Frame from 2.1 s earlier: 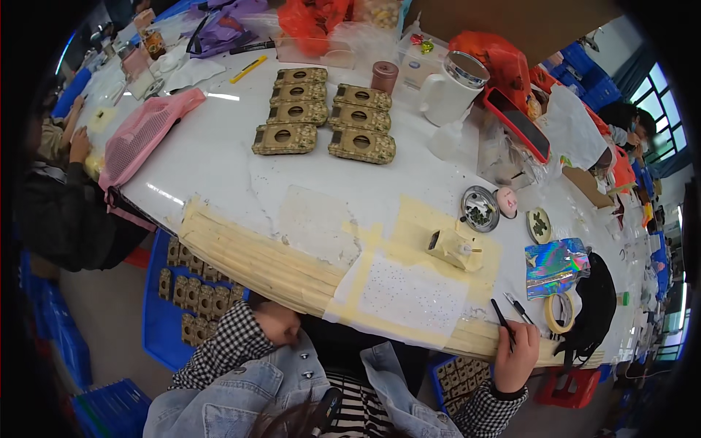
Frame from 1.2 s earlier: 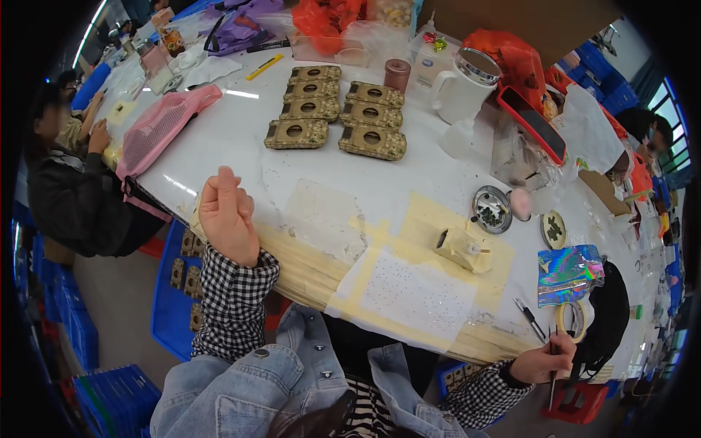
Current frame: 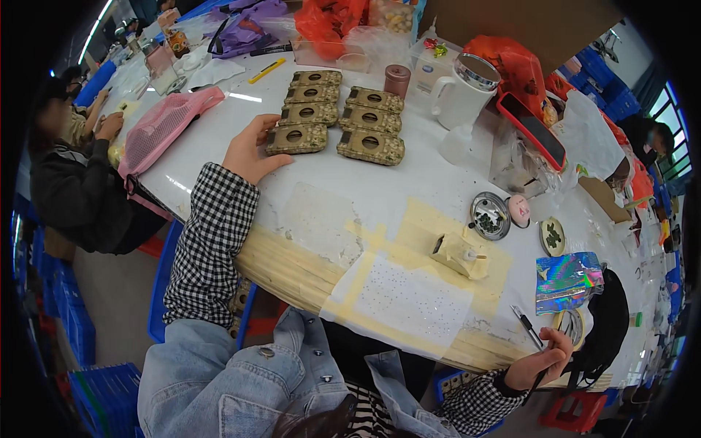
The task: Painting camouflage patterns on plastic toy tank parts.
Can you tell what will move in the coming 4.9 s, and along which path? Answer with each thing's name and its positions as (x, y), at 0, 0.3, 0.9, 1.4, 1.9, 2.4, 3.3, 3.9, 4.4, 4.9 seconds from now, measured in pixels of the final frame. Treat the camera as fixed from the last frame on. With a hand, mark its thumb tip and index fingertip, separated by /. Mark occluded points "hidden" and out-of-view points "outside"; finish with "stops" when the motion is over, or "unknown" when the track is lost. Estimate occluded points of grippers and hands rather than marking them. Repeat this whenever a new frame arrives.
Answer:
camouflage toy tank hull: (297, 139) (289, 145) (310, 208) (316, 199) (326, 204) (357, 221) (391, 256) (392, 257) hidden hidden
black tweezers: (543, 370) (543, 370) (563, 357) (518, 302) (505, 295) (501, 292) (478, 307) (472, 303) stops
thin needle applicator with tan handle: (480, 257) (480, 257) (480, 257) (480, 257) (480, 257) (480, 256) (442, 279) (437, 275) stops
left hand: (289, 157)/(279, 119) (276, 161)/(267, 131) (273, 194)/(326, 183) (289, 187)/(336, 178) (301, 190)/(346, 178) (323, 200)/(364, 190) (365, 236)/(389, 209) (367, 237)/(390, 208) unknown
right hand: (564, 356)/(552, 333) (565, 353)/(552, 331) (575, 331)/(569, 324) (510, 268)/(512, 257) (490, 266)/(499, 255) (486, 262)/(494, 256) (446, 281)/(448, 269) unknown

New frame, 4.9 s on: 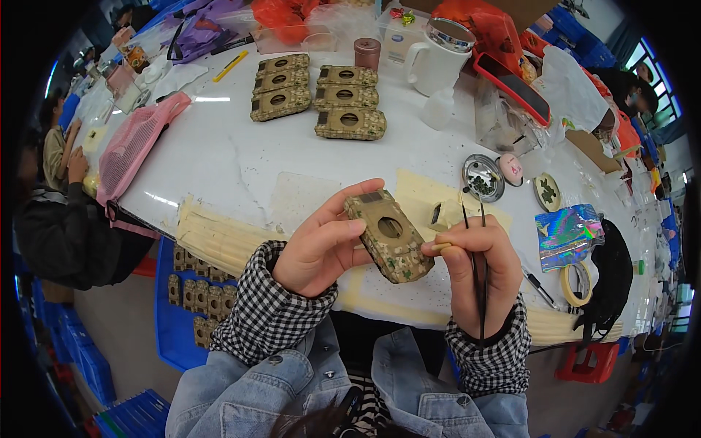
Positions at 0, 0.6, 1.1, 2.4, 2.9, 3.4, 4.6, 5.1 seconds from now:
camouflage toy tank hull: hidden (388, 231) (386, 230) (386, 229) (355, 207) (349, 204) (351, 211) hidden
black tweezers: (480, 272) (522, 264) (533, 275) (523, 270) (508, 252) (470, 289) hidden (456, 269)
thin needle applicator with tan handle: (440, 246) (499, 220) (512, 233) (503, 222) (480, 220) stops
right hand: (440, 249)/(442, 239) (505, 223)/(511, 218) (513, 235)/(521, 230) (507, 226)/(512, 222) (479, 231)/(508, 199) (437, 290)/(440, 271) unknown

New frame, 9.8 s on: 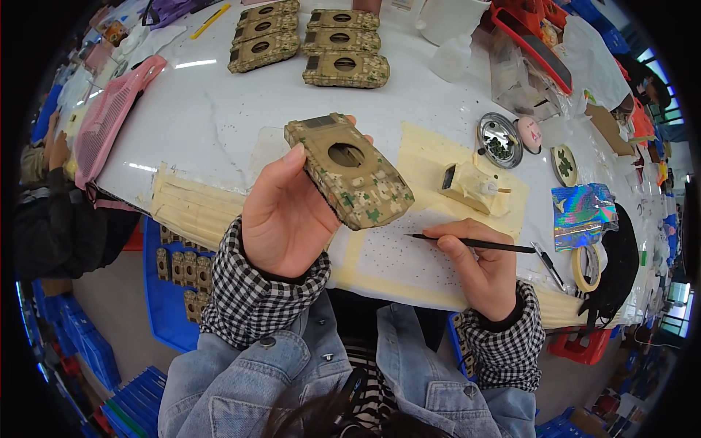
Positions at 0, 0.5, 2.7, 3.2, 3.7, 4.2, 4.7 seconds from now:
camouflage toy tank hull: (349, 170) (350, 170) (367, 178) (368, 177) (369, 177) (372, 177) (384, 175)
black tweezers: (472, 243) (477, 240) (494, 226) (494, 225) (503, 225) (514, 225) (523, 240)
right hand: (441, 242)/(431, 233) (449, 237)/(438, 231) (436, 223)/(427, 197) (437, 222)/(428, 196) unknown

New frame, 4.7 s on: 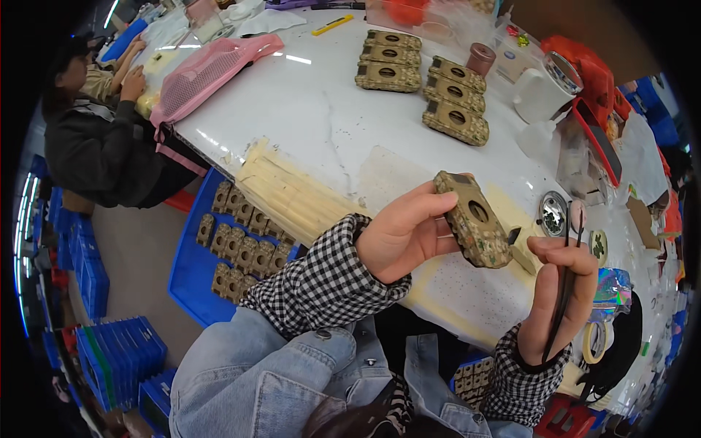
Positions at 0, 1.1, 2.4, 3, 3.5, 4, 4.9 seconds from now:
camouflage toy tank hull: (473, 219) (456, 225) (454, 232) (467, 279) (467, 283) (460, 279) (456, 257)
black tweezers: (564, 287) (561, 292) (571, 288) (520, 370) (511, 370) (507, 369) (585, 346)
left hand: (449, 192)/(473, 179) (422, 198)/(466, 201) (434, 218)/(456, 199) (456, 273)/(457, 224) unknown
right hand: (542, 269)/(552, 252) (551, 265)/(564, 255) (560, 265)/(571, 250) (481, 345)/(511, 319) (476, 345)/(494, 322) (472, 343)/(490, 321) (587, 313)/(588, 305)

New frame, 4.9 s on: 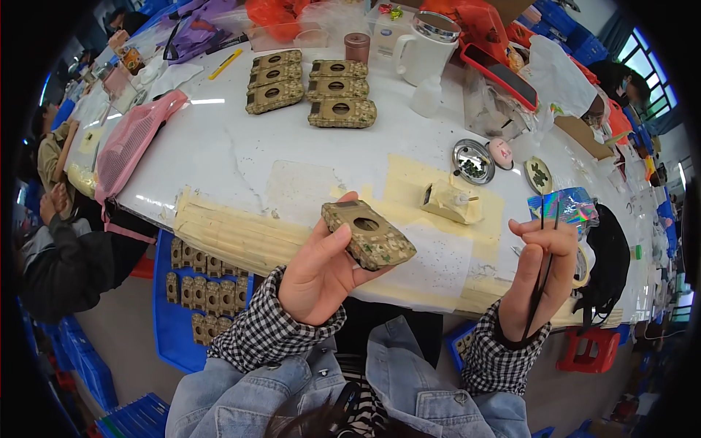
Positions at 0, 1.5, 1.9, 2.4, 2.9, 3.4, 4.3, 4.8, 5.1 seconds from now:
camouflage toy tank hull: (369, 234) (374, 210) (375, 211) (374, 211) (373, 212) (357, 207) (349, 209) (345, 211) hidden
black tweezers: (541, 274) (462, 216) (455, 216) (454, 216) (526, 225) (492, 228) (491, 273) stops
thin needle applicator with tan handle: (472, 198) (415, 201) (408, 202) (408, 202) (492, 201) (469, 199) (464, 206) stops
left hand: (340, 224)/(359, 195) (344, 188)/(381, 175) (345, 191)/(378, 175) unknown
right hand: (528, 239)/(527, 231) (417, 199)/(421, 192) (411, 201)/(412, 193) (409, 202)/(412, 196) (494, 197)/(490, 192) (473, 204)/(482, 190) (465, 269)/(460, 262) stops

